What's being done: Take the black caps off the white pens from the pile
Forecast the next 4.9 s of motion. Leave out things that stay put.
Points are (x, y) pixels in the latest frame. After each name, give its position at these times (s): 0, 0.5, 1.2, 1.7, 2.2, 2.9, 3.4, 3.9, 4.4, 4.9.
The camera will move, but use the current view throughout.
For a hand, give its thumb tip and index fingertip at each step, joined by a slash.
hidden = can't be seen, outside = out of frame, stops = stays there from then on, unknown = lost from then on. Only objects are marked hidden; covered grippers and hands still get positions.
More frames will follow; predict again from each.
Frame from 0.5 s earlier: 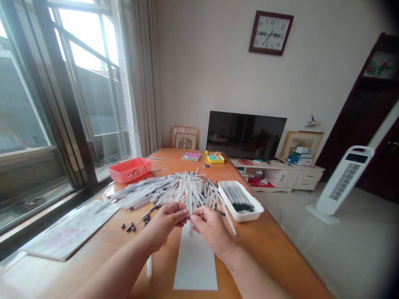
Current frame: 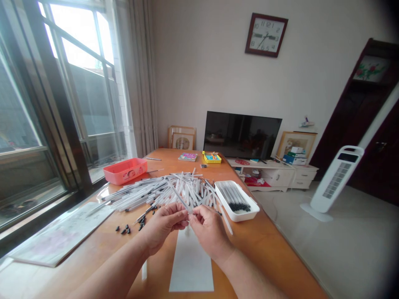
translucent white pen: (180, 198) (229, 185) (229, 197) hidden hidden hidden hidden hidden hidden hidden
left hand: (188, 212)/(187, 215) (181, 206)/(181, 210) (175, 202)/(175, 206) (159, 193)/(159, 197) (147, 189)/(147, 192) (153, 205)/(152, 206) (156, 213)/(160, 214) (163, 214)/(164, 215) (161, 216)/(163, 218) (180, 218)/(181, 221)
right hand: (193, 216)/(191, 218) (236, 197)/(236, 201) (241, 203)/(240, 202) (241, 205)/(236, 209) (243, 204)/(239, 207) (208, 212)/(206, 215) (205, 217)/(202, 220) (204, 218)/(201, 221) (210, 213)/(208, 217) (199, 223)/(191, 212)

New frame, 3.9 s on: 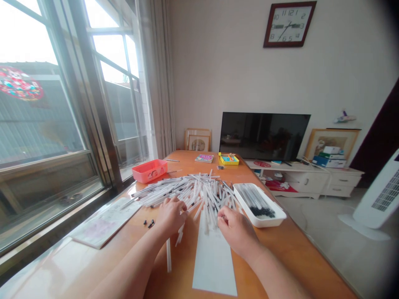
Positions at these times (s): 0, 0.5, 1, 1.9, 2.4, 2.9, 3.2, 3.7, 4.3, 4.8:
left hand: (184, 212)/(185, 213) (182, 214)/(183, 215) (201, 217)/(201, 220) (220, 197)/(219, 199) unknown
right hand: (224, 219)/(221, 221) (231, 215)/(228, 218) (219, 223)/(211, 212) (255, 194)/(251, 195) (256, 194)/(251, 195) (255, 194)/(251, 196) (254, 195)/(250, 197) (253, 195)/(249, 197) (251, 196)/(247, 198) (248, 196)/(244, 198)

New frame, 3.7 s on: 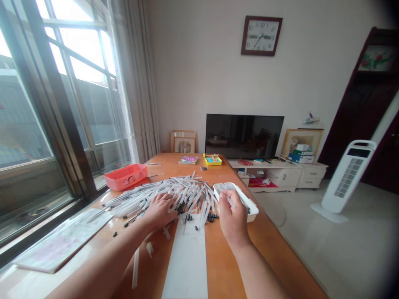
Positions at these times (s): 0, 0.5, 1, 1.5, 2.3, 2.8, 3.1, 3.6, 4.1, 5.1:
translucent white pen: (215, 199) (214, 200) (212, 200) (209, 202) (205, 205) (195, 224) (192, 226) (191, 228) (191, 225) (203, 211)
thin black ink refill: hidden hidden hidden hidden (168, 201) (168, 204) (169, 206) (172, 209) (180, 216) hidden
left hand: (176, 211)/(174, 210) (166, 205)/(169, 204) (174, 213)/(174, 215) (175, 211)/(176, 214) (168, 199)/(174, 195) (159, 197)/(161, 193) (160, 198)/(162, 194) (164, 199)/(167, 198) (175, 206)/(179, 205) unknown

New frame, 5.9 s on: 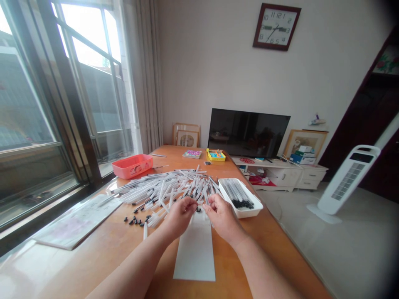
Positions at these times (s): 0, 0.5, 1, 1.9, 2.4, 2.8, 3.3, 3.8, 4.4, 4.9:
translucent white pen: (208, 203) (202, 213) (201, 212) (201, 215) (197, 211) (198, 210) (199, 216) stops
small black pen cap: (196, 203) (188, 197) (190, 196) (189, 197) hidden hidden hidden hidden hidden hidden
left hand: (197, 207)/(199, 209) (187, 195)/(189, 197) (190, 197)/(191, 200) (188, 196)/(193, 198) (188, 195)/(190, 202) (189, 196)/(192, 198) (189, 195)/(191, 198) (187, 196)/(189, 197) stops
right hand: (206, 206)/(207, 204) (200, 215)/(197, 215) (200, 216)/(196, 216) (199, 208)/(199, 221) (197, 207)/(194, 216) (197, 208)/(197, 216) (196, 207)/(195, 217) (193, 211)/(196, 218) (197, 209)/(194, 220) (193, 213)/(196, 219)

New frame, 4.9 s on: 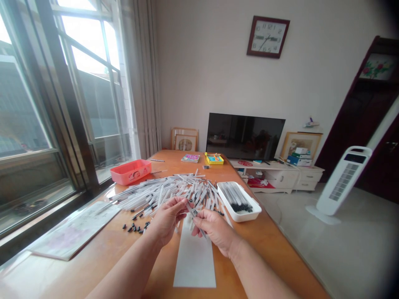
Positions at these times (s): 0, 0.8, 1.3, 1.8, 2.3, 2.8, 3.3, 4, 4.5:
translucent white pen: (197, 220) (197, 221) (198, 224) (197, 227) (208, 216) (218, 205) (219, 205) (218, 205) (214, 204)
left hand: (187, 201)/(186, 203) (186, 200)/(188, 201) (188, 202)/(191, 206) (188, 202)/(193, 206) (168, 190)/(171, 192) (189, 212)/(193, 209) (181, 209)/(188, 205) (190, 219)/(188, 221) (193, 213)/(193, 217)
right hand: (193, 219)/(196, 224) (197, 214)/(194, 225) (193, 217)/(195, 227) (197, 217)/(192, 226) (208, 204)/(204, 209) (218, 197)/(217, 202) stops

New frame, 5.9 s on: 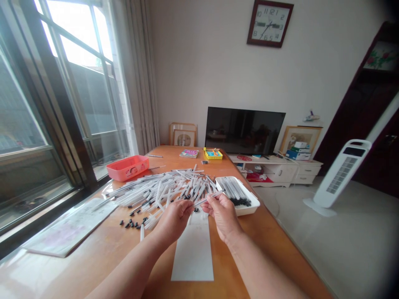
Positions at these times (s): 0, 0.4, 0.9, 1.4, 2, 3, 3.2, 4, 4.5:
translucent white pen: (206, 199) (207, 199) (207, 200) (208, 201) (208, 200) (197, 191) (198, 190) stops
left hand: (193, 208)/(195, 211) (193, 208)/(195, 213) (193, 208)/(195, 213) (194, 209)/(196, 213) (195, 210)/(196, 216) (187, 204)/(186, 209) (188, 205)/(187, 209) (189, 205)/(187, 208) (189, 204)/(188, 205)
right hand: (209, 195)/(209, 198) (209, 194)/(209, 198) (208, 195)/(209, 199) (209, 195)/(210, 199) (208, 196)/(207, 200) (240, 200)/(240, 198) (239, 200)/(240, 196) (246, 183)/(246, 183) (240, 168)/(239, 166)

